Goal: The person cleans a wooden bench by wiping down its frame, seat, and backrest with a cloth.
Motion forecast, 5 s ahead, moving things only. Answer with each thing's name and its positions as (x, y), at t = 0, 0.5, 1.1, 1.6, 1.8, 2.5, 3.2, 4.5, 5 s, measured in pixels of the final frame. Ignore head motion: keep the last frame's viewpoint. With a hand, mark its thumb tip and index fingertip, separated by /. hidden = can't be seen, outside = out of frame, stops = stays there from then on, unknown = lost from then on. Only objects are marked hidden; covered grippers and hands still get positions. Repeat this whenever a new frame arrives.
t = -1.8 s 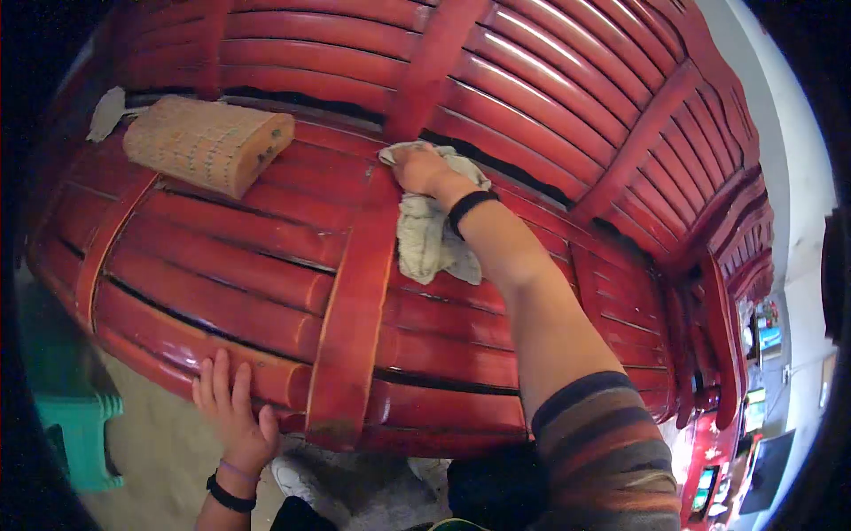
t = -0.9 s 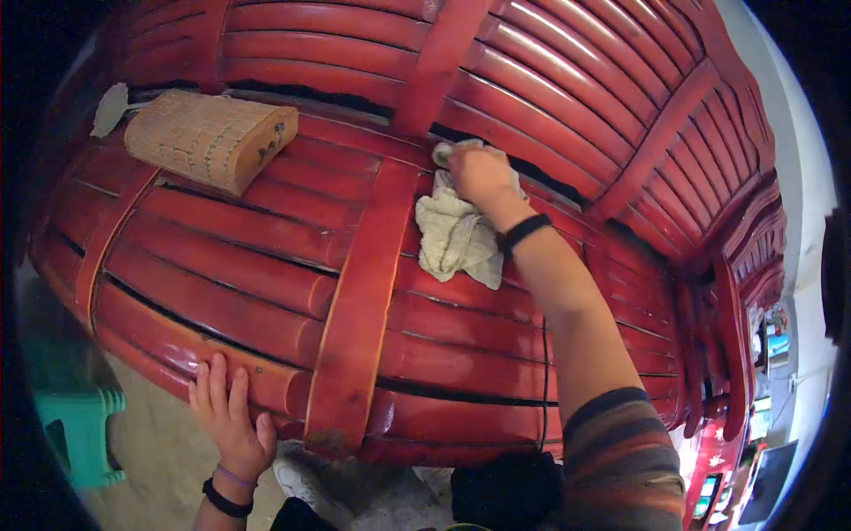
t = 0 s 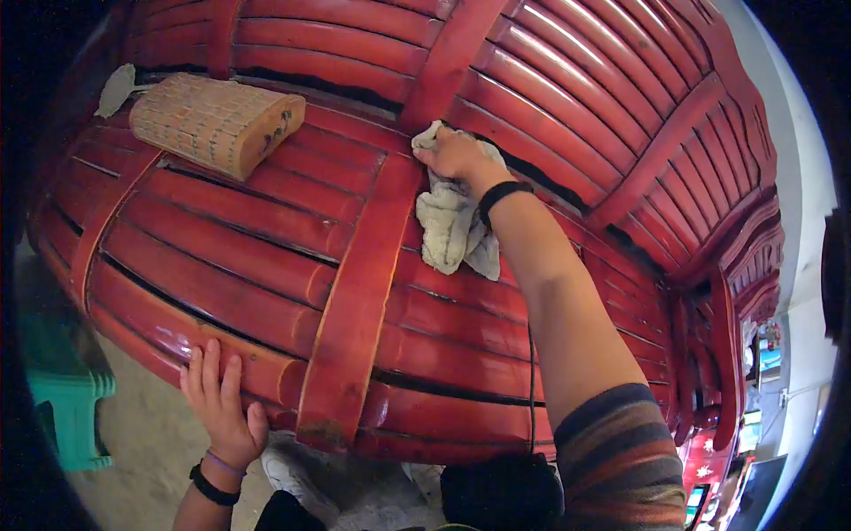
grey-green cloth: (452, 212) (458, 218) (533, 239) (518, 250) (529, 250) (534, 250) (516, 245) (413, 289) (433, 238)
right hand: (417, 153)/(440, 137) (441, 165)/(470, 148) (532, 206)/(568, 197) (535, 201)/(561, 191) (544, 202)/(570, 198) (547, 207)/(572, 196) (495, 205)/(526, 188) (339, 267)/(335, 258) (372, 172)/(369, 165)

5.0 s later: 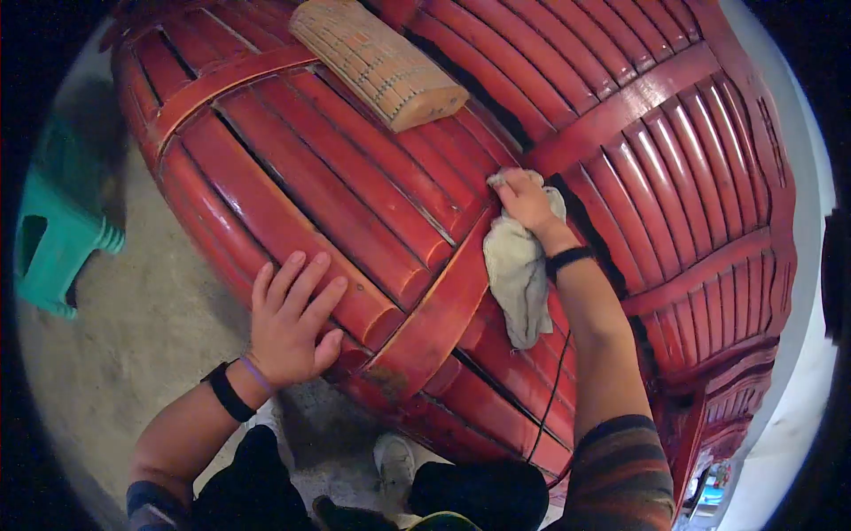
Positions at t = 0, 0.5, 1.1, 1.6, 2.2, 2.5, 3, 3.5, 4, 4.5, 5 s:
grey-green cloth: (519, 263) (500, 316) (500, 286) (490, 277) (497, 285) (497, 287) (495, 285) (497, 292) (496, 285) (482, 286) (456, 236)
right hand: (497, 187)/(494, 180) (443, 269)/(432, 247) (451, 239)/(430, 214) (413, 195)/(410, 176) (454, 233)/(453, 221) (434, 215)/(435, 205) (420, 204)/(412, 197) (458, 244)/(458, 232) (456, 239)/(456, 235) (417, 198)/(412, 182) (353, 139)/(364, 122)

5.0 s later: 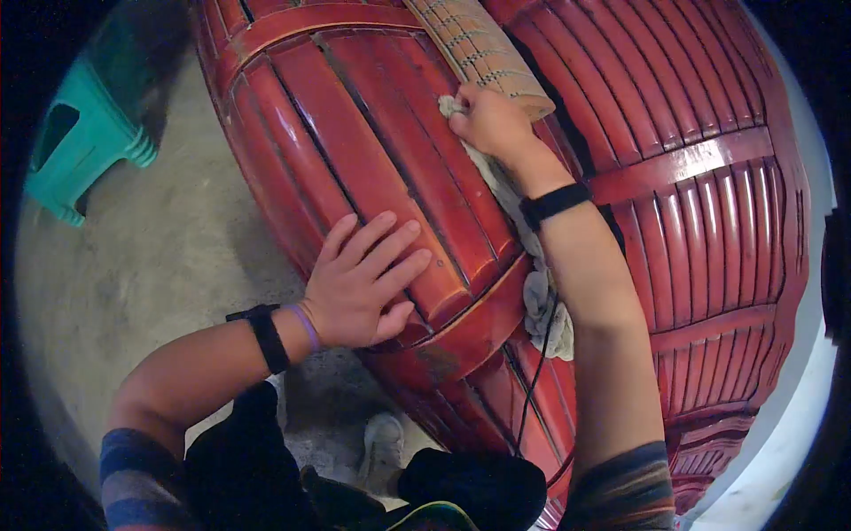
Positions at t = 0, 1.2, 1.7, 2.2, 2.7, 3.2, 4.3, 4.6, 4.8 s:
grey-green cloth: (527, 239) (540, 257) (525, 229) (466, 177) (529, 231) (521, 188) (437, 219) (429, 241) (373, 143)
left hand: (398, 306)/(423, 256) (397, 308)/(421, 258) (398, 309)/(419, 258) (396, 307)/(419, 258) (396, 309)/(417, 258) (397, 311)/(417, 258) (295, 208)/(278, 157) (278, 207)/(271, 160) (246, 184)/(232, 152)
right hand: (454, 119)/(467, 106) (510, 214)/(505, 170) (486, 157)/(491, 123) (396, 89)/(395, 69) (504, 282)/(492, 256) (439, 175)/(436, 140) (379, 298)/(341, 256) (364, 307)/(326, 280) (290, 186)/(260, 151)

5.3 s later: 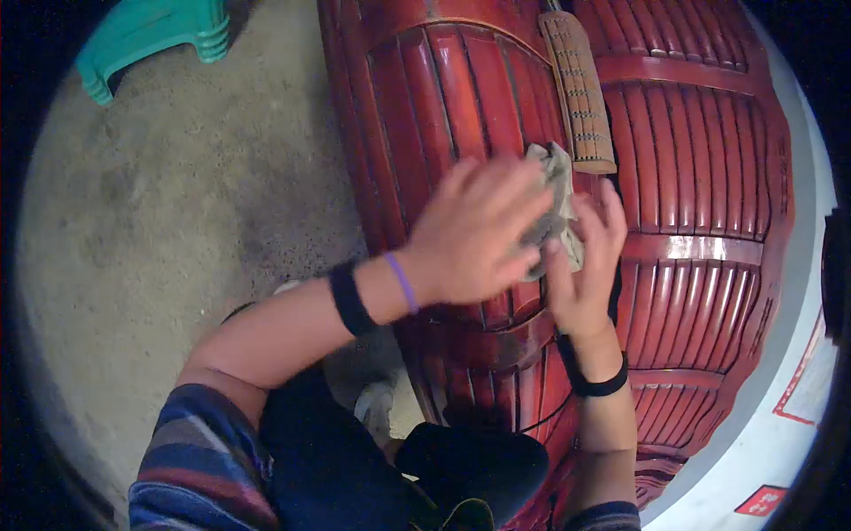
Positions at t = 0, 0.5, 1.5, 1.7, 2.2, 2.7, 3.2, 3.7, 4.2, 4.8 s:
grey-green cloth: (553, 207) (505, 164) (524, 245) (525, 173) (529, 228) (465, 166) (463, 241) (442, 140) (447, 143) (448, 249)
left hand: (518, 245)/(532, 188) (446, 158)/(471, 134) (536, 205)/(547, 184) (534, 110)/(537, 85) (520, 229)/(536, 188) (435, 125)/(390, 70) (408, 280)/(396, 243) (383, 88)/(365, 72) (381, 136)/(368, 115) (392, 324)/(396, 299)
right hand: (549, 237)/(573, 191) (528, 262)/(548, 216) (503, 348)/(528, 289) (513, 270)/(542, 211) (514, 311)/(539, 250) (473, 278)/(503, 204) (477, 321)/(487, 261) (493, 205)/(494, 151) (491, 182)/(497, 132) (482, 288)/(479, 249)

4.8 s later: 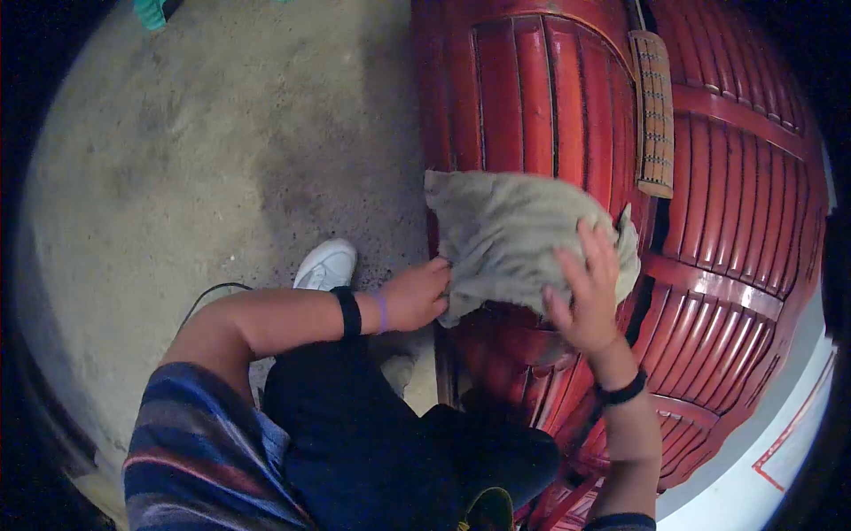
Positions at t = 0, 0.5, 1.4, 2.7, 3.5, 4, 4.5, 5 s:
grey-green cloth: (521, 242) (514, 262) (515, 202) (512, 286) (516, 288) (518, 287) (513, 280) (514, 275)
left hand: (445, 305)/(453, 280) (457, 276)/(455, 248) (457, 200)/(451, 190) (446, 283)/(434, 253) (445, 263)/(436, 228) (445, 215)/(441, 190) (434, 204)/(445, 160) (437, 209)/(454, 173)
right hand: (550, 288)/(558, 250) (536, 326)/(546, 292) (545, 267)/(550, 217) (545, 349)/(550, 319) stops

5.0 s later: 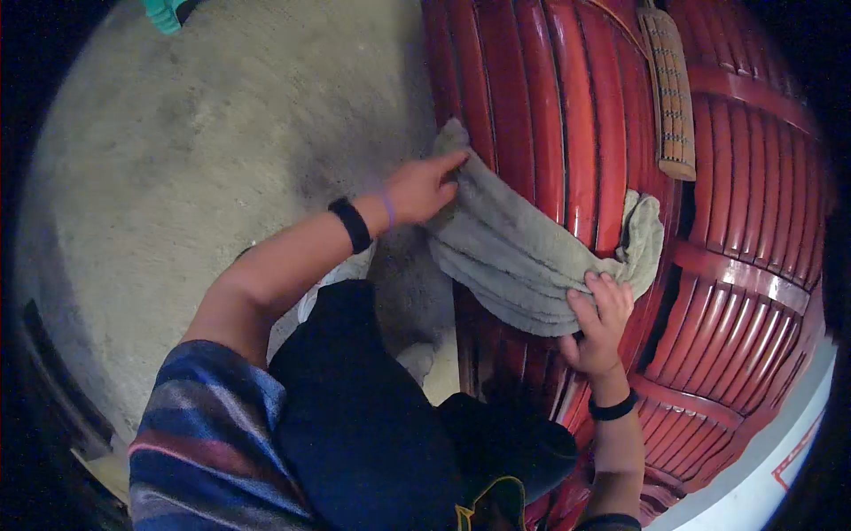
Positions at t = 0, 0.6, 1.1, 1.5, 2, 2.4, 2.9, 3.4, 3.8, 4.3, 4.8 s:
grey-green cloth: (529, 252) (536, 269) (516, 214) (519, 168) (520, 177) (536, 200) (525, 184) (536, 148) (546, 128) (545, 124) (543, 140)
left hand: (451, 188)/(466, 152) (456, 238)/(462, 227) (450, 106)/(447, 93) (448, 83)/(444, 60) (441, 106)/(442, 90) (457, 202)/(463, 177) (450, 137)/(443, 110) (487, 0)/outside (569, 65)/(564, 21) (572, 44)/outside (515, 36)/(491, 3)
right hand: (562, 326)/(570, 293) (560, 328)/(570, 293) (562, 300)/(562, 254) (557, 245)/(559, 199) (555, 243)/(561, 199) (557, 243)/(560, 200) (559, 241)/(563, 200) (563, 238)/(571, 195) (562, 234)/(573, 193) (564, 234)/(575, 193) (568, 239)/(579, 195)

